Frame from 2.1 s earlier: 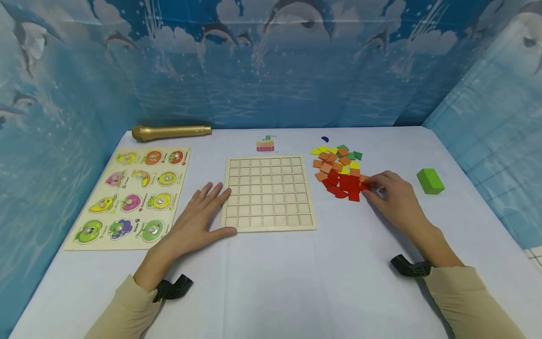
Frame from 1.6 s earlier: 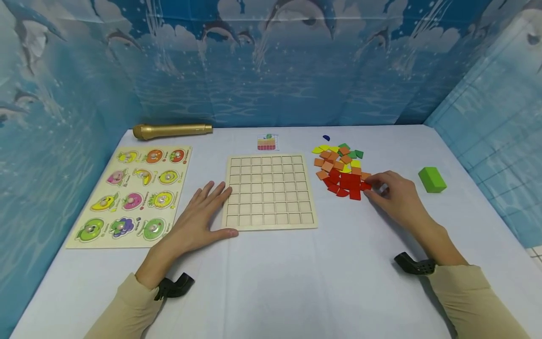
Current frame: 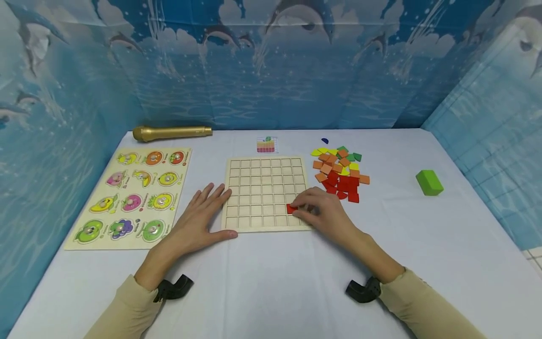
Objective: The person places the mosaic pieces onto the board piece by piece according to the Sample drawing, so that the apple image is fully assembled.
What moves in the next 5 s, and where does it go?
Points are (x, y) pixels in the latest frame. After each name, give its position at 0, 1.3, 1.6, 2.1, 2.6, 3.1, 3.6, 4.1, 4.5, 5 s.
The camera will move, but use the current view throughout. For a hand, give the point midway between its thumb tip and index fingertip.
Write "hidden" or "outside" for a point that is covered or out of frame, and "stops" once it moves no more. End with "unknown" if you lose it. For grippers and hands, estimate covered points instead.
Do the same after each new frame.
red square tile: (331, 184) (329, 184) (309, 190) (281, 209) stops
red square tile: (328, 185) (328, 185) (328, 185) (328, 185) (328, 185) (328, 184) (329, 184) (326, 185) (303, 195) (281, 219)
right hand: (300, 210) (335, 183) (316, 191) (287, 208) (287, 210) (324, 182) (336, 183) (334, 184) (311, 196) (289, 220)

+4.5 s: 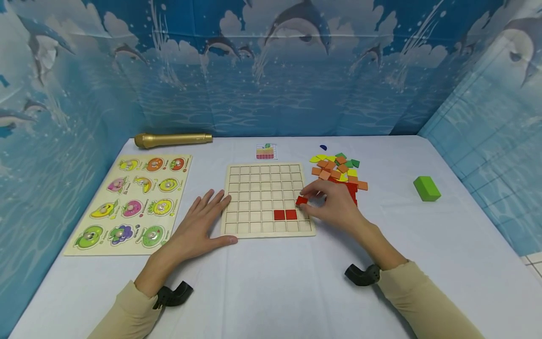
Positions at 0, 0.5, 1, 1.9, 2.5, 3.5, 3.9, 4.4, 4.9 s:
red square tile: (302, 201) (280, 224) stops
right hand: (310, 202) (287, 225) (288, 230) (332, 198) (337, 200) (332, 199) (331, 195) (328, 193) (327, 197)

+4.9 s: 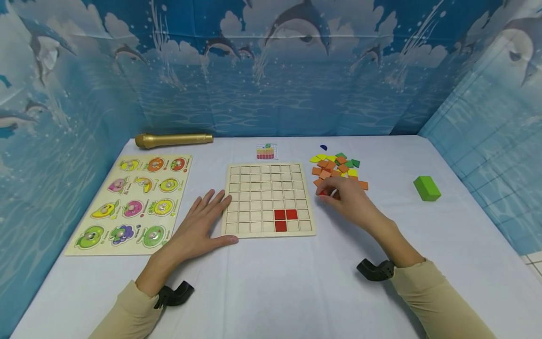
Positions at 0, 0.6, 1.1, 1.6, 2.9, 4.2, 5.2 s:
red quarter-circle tile: (323, 193) (294, 223) stops
red square tile: (353, 187) (353, 187) (353, 187) (353, 187) (353, 188) (324, 193) (267, 215)
right hand: (327, 197) (300, 218) (300, 223) (299, 224) (359, 189) (333, 189) (275, 212)

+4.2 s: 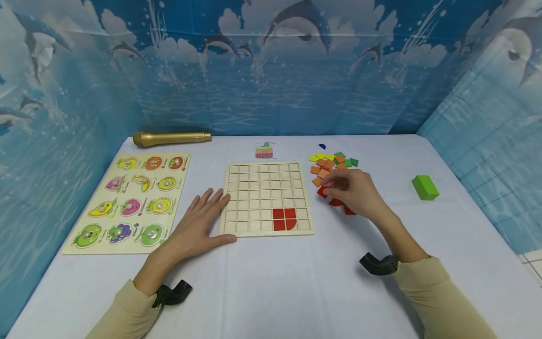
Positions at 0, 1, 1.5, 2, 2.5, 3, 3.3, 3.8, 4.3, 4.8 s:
red square tile: (323, 192) (266, 215) stops
red square tile: (331, 181) (331, 181) (331, 180) (330, 180) (330, 183) (288, 205) (273, 219) (266, 225) stops
right hand: (332, 188) (273, 211) (317, 183) (337, 180) (336, 183) (295, 206) (280, 219) (273, 228) (320, 183) (349, 184)

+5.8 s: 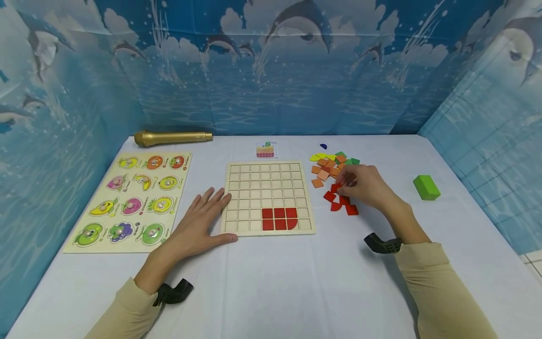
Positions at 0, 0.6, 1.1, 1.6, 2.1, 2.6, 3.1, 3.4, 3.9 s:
red square tile: (336, 188) (307, 189) (276, 207) (258, 212) stops
right hand: (346, 188) (318, 189) (287, 204) (269, 209) (268, 211) (302, 182) (335, 167) (334, 170) (333, 172)

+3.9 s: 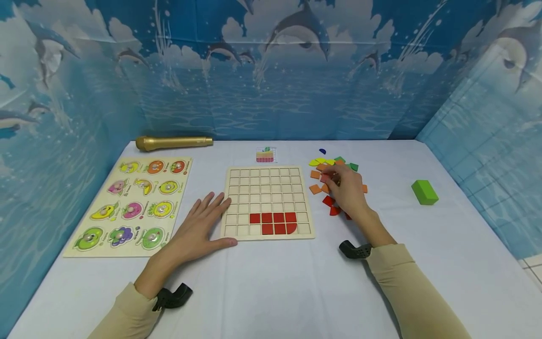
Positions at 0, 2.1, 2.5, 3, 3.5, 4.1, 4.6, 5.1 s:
red square tile: (329, 175) (255, 230) stops
red square tile: (329, 201) (329, 201) (329, 201) (328, 200) (327, 200) (320, 191) (278, 211) (254, 219)
right hand: (332, 176) (262, 226) (269, 218) (306, 188) (332, 196) (325, 194) (283, 212) (261, 221)

